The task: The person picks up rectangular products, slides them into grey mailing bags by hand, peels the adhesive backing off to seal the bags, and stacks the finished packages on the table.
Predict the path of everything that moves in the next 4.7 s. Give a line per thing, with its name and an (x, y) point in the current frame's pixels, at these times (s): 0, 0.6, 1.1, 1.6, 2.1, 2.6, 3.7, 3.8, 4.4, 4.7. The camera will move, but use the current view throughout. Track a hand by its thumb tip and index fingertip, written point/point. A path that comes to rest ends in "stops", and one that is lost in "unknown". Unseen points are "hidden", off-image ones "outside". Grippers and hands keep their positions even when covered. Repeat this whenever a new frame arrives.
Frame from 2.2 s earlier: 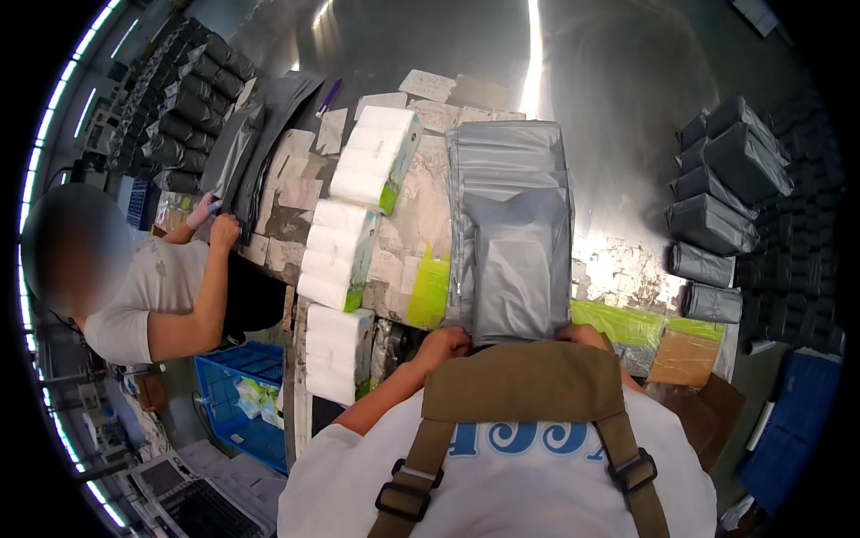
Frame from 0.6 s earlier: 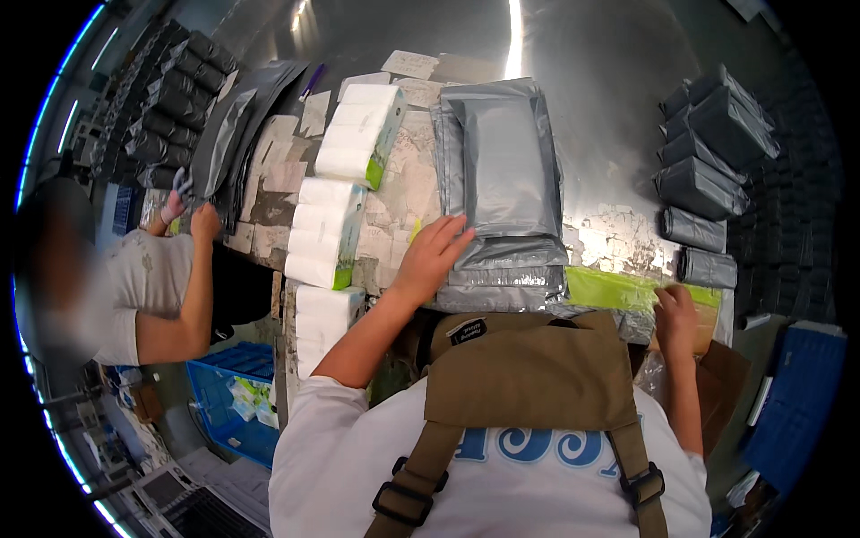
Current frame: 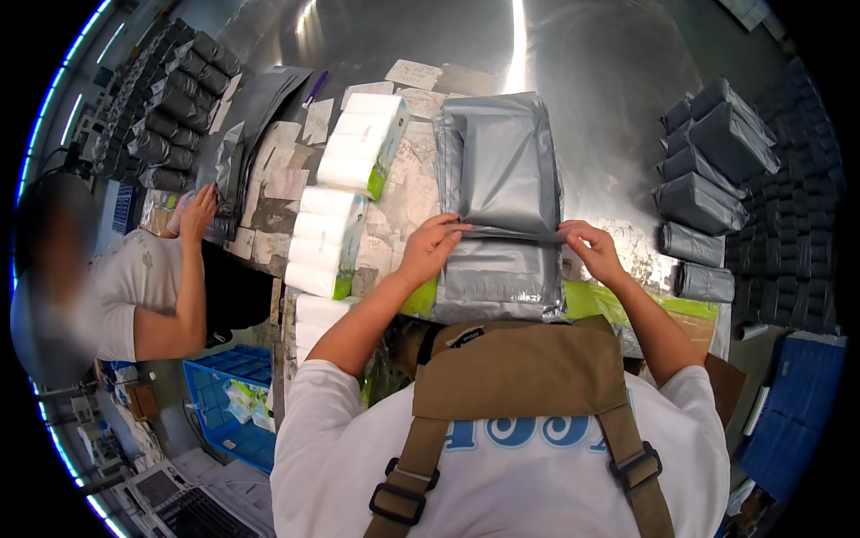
grey mailing bag: (508, 172) (503, 163) (706, 164) (724, 173) stops
white tissue pack: (320, 327) (320, 327) (320, 327) (342, 283) (561, 194) (553, 279) (524, 304) stops
grey mailing bag: hidden hidden hidden hidden (493, 196) (500, 171) (503, 177) (503, 179) (501, 180) (513, 211)
left hand: (461, 234)/(459, 238) (472, 202)/(461, 177) (518, 223)/(518, 196) (340, 275)/(319, 277) (493, 243)/(497, 228) (490, 256)/(498, 239) (482, 247)/(481, 241) (480, 260)/(480, 254) (475, 241)/(473, 238) (482, 301)/(476, 303)
right hand: (567, 237)/(565, 241) (527, 181)/(545, 169) (742, 209)/(743, 150) (607, 188)/(605, 159) (584, 200)/(602, 172) (564, 302)/(585, 260) (564, 245)/(566, 241) (565, 255)/(567, 252) (556, 240)/(557, 234) (561, 285)/(561, 283)

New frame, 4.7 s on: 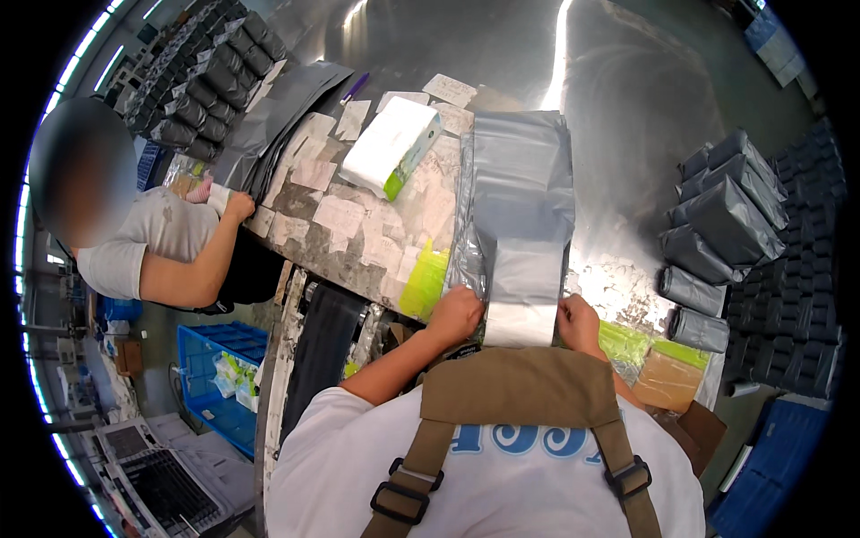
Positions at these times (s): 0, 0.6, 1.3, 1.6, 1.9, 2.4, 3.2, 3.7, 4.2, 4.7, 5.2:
grey mailing bag: (524, 231) (531, 225) (526, 222) (525, 224) (527, 224) (527, 210) (595, 211) (691, 271) (702, 245) stops
white tissue pack: (391, 147) (391, 147) (391, 147) (391, 147) (391, 147) (391, 147) (391, 138) (394, 178) (492, 217) (603, 251) (532, 300)
left hand: (480, 312)/(475, 313) (486, 272)/(475, 272) (474, 263)/(474, 275) (463, 272)/(465, 266) (468, 285)/(489, 281) (484, 223)/(480, 238) (404, 154)/(373, 130) (380, 194)/(370, 193) (481, 252)/(466, 240) (517, 239)/(519, 214) (487, 253)/(492, 248)
right hand: (558, 310)/(558, 308) (586, 290)/(591, 277) (500, 319)/(499, 316) (655, 413)/(659, 406) (579, 315)/(565, 304) (554, 254)/(558, 261) (620, 265)/(655, 203) (715, 309)/(720, 264) (647, 252)/(668, 211) (619, 267)/(622, 247) (545, 314)/(563, 282)

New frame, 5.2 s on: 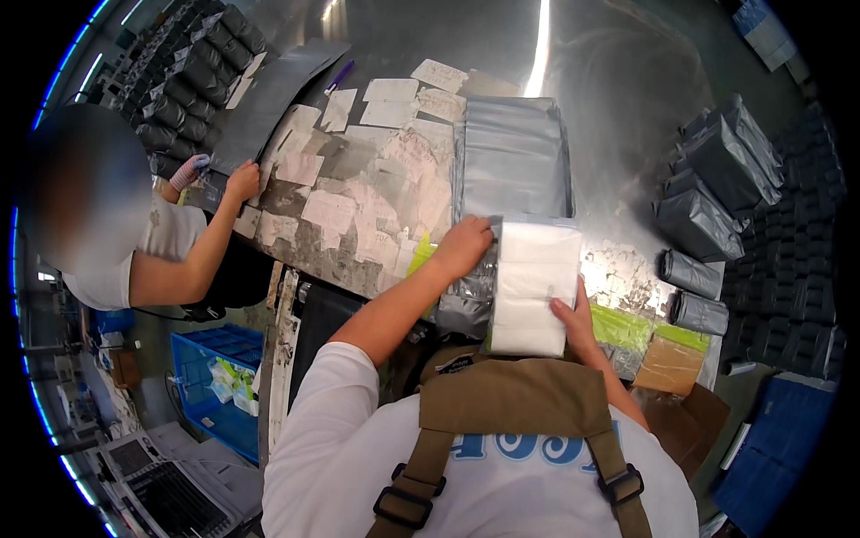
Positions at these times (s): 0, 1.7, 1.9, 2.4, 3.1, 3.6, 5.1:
grey mailing bag: (512, 164) (514, 212) (514, 206) (513, 206) (511, 211) (510, 206) (747, 205)
left hand: (483, 240)/(489, 235) (466, 279)/(462, 279) (472, 276)/(463, 275) (465, 262)/(467, 271) (449, 279)/(470, 273) (454, 224)/(455, 240) (655, 90)/(659, 95)
right hand: (549, 301)/(565, 266) (554, 286)/(555, 290) (566, 281)/(568, 279) (477, 292)/(474, 285) (574, 312)/(559, 301) (571, 231)/(560, 241) (779, 219)/(776, 204)

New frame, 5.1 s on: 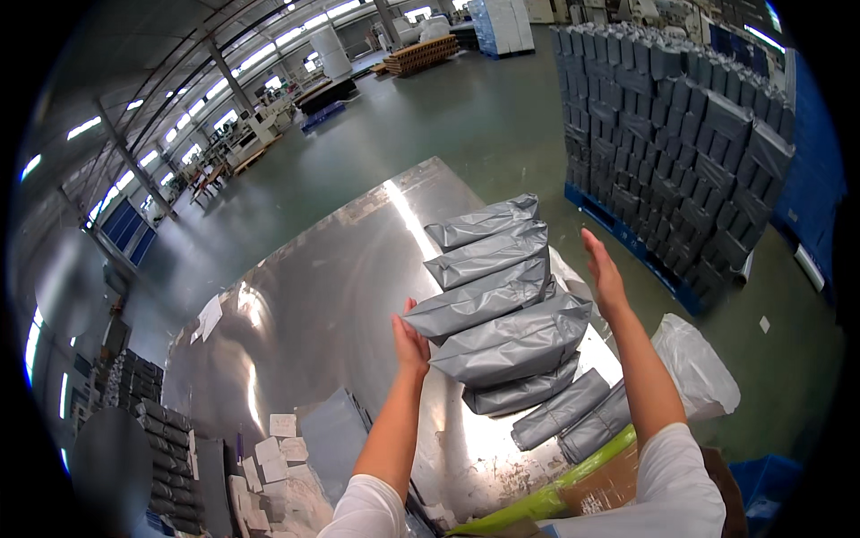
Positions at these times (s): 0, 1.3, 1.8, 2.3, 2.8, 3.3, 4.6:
left hand: (391, 314)/(409, 299) (453, 382)/(444, 373) (406, 504)/(404, 497) outside unknown
right hand: (590, 252)/(582, 231) (644, 315)/(644, 305) (539, 357)/(540, 355) (405, 494)/(397, 480) (389, 493)/(376, 481) (373, 511)/(363, 495) (470, 491)/(476, 467)

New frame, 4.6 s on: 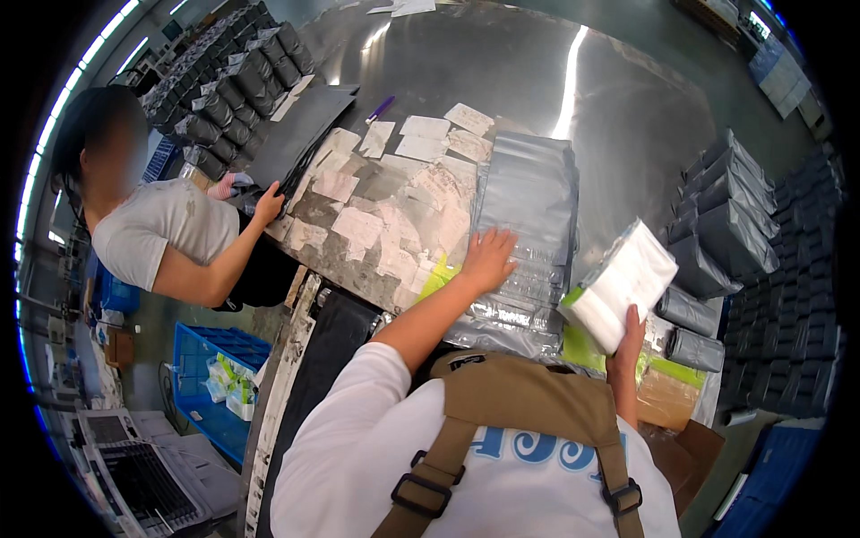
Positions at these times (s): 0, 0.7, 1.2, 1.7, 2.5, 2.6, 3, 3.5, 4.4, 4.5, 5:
white tissue pack: (621, 285) hidden hidden (602, 273) (511, 303) (511, 303) (511, 303) (511, 303) (511, 303) (511, 303) hidden
grey mailing bag: (527, 204) (522, 216) (526, 213) (499, 219) (509, 199) (509, 198) (511, 194) (510, 195) (504, 191) (506, 200) (519, 224)
left hand: (514, 264)/(516, 238) (541, 288)/(541, 277) (535, 274)/(530, 276) (484, 262)/(484, 258) (483, 255)/(487, 251) (483, 254)/(487, 251) (487, 246)/(486, 243) (480, 255)/(480, 247) (472, 253)/(474, 242) (472, 264)/(472, 258) (476, 284)/(471, 283)
right hand: (634, 307)/(635, 296) (526, 252)/(538, 232) (538, 246)/(547, 234) (627, 300)/(614, 288) (541, 312)/(551, 302) (555, 281)/(558, 269) (559, 267)/(559, 264) (555, 267)/(557, 266) (545, 261)/(548, 256) (546, 275)/(547, 274) (550, 305)/(553, 306)

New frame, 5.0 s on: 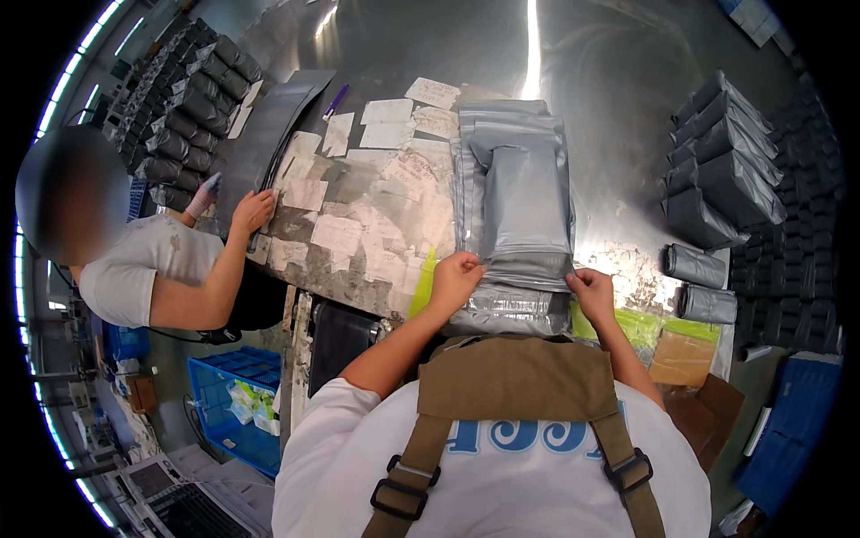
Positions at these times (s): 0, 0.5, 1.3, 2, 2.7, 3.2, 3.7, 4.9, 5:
grey mailing bag: (524, 208) (523, 203) (517, 206) (515, 191) (674, 230) (696, 219) (705, 224) stops
white tissue pack: hidden (350, 276) (350, 276) (350, 276) (345, 276) (374, 254) (567, 255) (531, 294) (531, 294)
grey mailing bag: hidden hidden hidden hidden (525, 187) (525, 187) (525, 187) (510, 183) (508, 182)
left hand: (486, 276)/(481, 274) (478, 261)/(481, 274) (452, 278)/(476, 271) (472, 216)/(465, 216) (318, 269)/(299, 261) (337, 264)/(338, 266) (532, 276)/(525, 264) (488, 239)/(487, 238) (487, 238)/(487, 237)
right hand: (564, 285)/(567, 285) (492, 285)/(491, 274) (600, 303)/(587, 291) (556, 221)/(566, 211) (688, 275)/(711, 219) (719, 243)/(724, 200) (574, 268)/(595, 228) (567, 241)/(565, 240) (566, 236)/(565, 235)

